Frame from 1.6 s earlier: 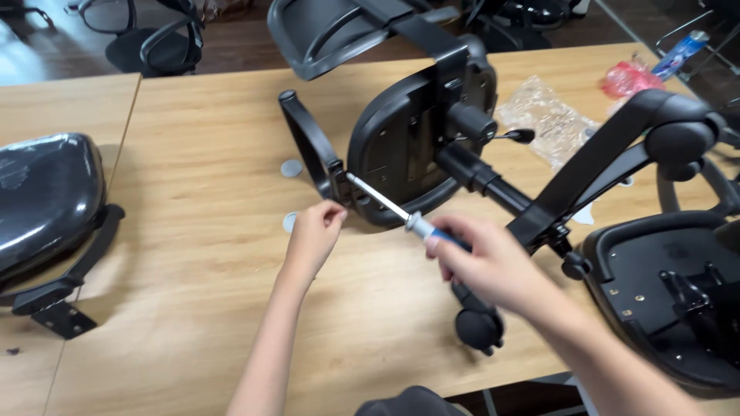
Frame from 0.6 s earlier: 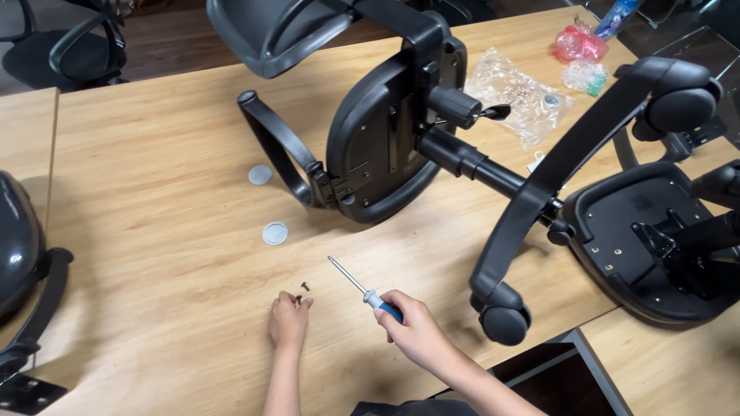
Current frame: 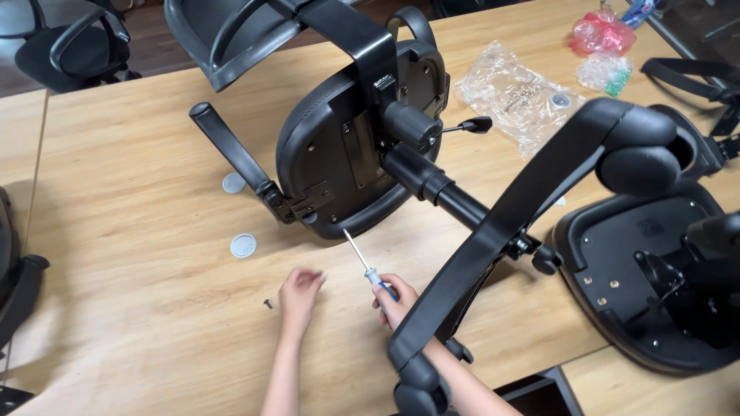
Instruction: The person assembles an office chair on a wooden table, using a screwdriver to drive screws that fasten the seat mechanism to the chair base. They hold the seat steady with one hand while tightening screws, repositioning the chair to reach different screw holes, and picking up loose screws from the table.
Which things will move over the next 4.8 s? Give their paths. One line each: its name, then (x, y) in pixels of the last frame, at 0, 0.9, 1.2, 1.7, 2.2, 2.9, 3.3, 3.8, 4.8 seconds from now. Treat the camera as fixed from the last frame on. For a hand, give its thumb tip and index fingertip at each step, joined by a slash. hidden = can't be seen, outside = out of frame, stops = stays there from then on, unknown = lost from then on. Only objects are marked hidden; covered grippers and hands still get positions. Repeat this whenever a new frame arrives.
blue-handled screwdriver: (370, 273) (391, 231) (392, 233) (398, 231) (396, 230) (386, 225) (388, 226) (390, 225) (399, 219)
small black screw: (311, 268) (366, 198) (364, 197) (369, 202) (364, 197) (362, 196) (363, 194) (366, 192) (378, 181)
left hand: (322, 276)/(315, 275) (359, 196)/(365, 195) (357, 192)/(366, 195) (359, 198)/(368, 199) (357, 194)/(366, 195) (356, 192)/(366, 195) (357, 193)/(366, 194) (359, 193)/(367, 193) (392, 211)/(402, 212)
right hand: (375, 289)/(372, 284) (393, 242)/(390, 241) (394, 243)/(391, 242) (401, 243)/(398, 240) (397, 241)/(395, 239) (387, 236)/(389, 232) (390, 235)/(389, 232) (393, 235)/(389, 233) (406, 225)/(400, 229)

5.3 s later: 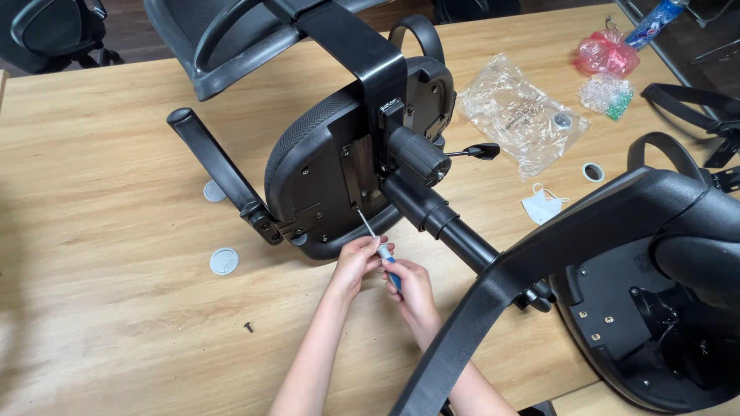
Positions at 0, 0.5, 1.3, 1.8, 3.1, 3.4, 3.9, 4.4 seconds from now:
left hand: (375, 238)/(385, 239) (382, 232)/(384, 237) (380, 232)/(389, 237) (382, 241)/(392, 229) (339, 189)/(322, 156) (323, 161)/(311, 113) stops
right hand: (386, 263)/(384, 265) (390, 265)/(394, 246) (390, 260)/(396, 257) (391, 259)/(390, 248) (384, 261)/(384, 267) (383, 261)/(388, 263) (377, 254)/(380, 261) (380, 247)/(379, 257)

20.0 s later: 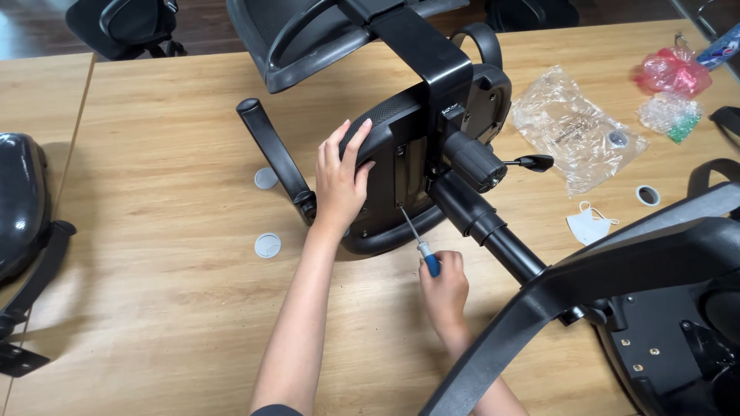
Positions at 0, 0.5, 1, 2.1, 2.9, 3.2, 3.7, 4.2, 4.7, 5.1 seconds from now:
blue-handled screwdriver: (422, 247) (425, 243) (423, 247) (420, 246) (420, 248) (423, 247) (411, 257) (330, 302) (316, 299) (399, 286)
left hand: (371, 163)/(367, 124) (373, 161)/(370, 121) (373, 161)/(370, 122) (374, 161)/(371, 123) (374, 162)/(371, 124) (374, 162)/(371, 124) (365, 182)/(354, 135) (309, 289)/(299, 284) (308, 288)/(306, 284) (380, 260)/(376, 240)
right hand: (421, 261)/(432, 259) (434, 253)/(437, 254) (430, 256)/(431, 257) (418, 258)/(423, 258) (419, 257)/(427, 259) (427, 253)/(422, 259) (413, 265)/(406, 271) (335, 308)/(331, 318) (317, 310)/(315, 319) (394, 328)/(393, 315)

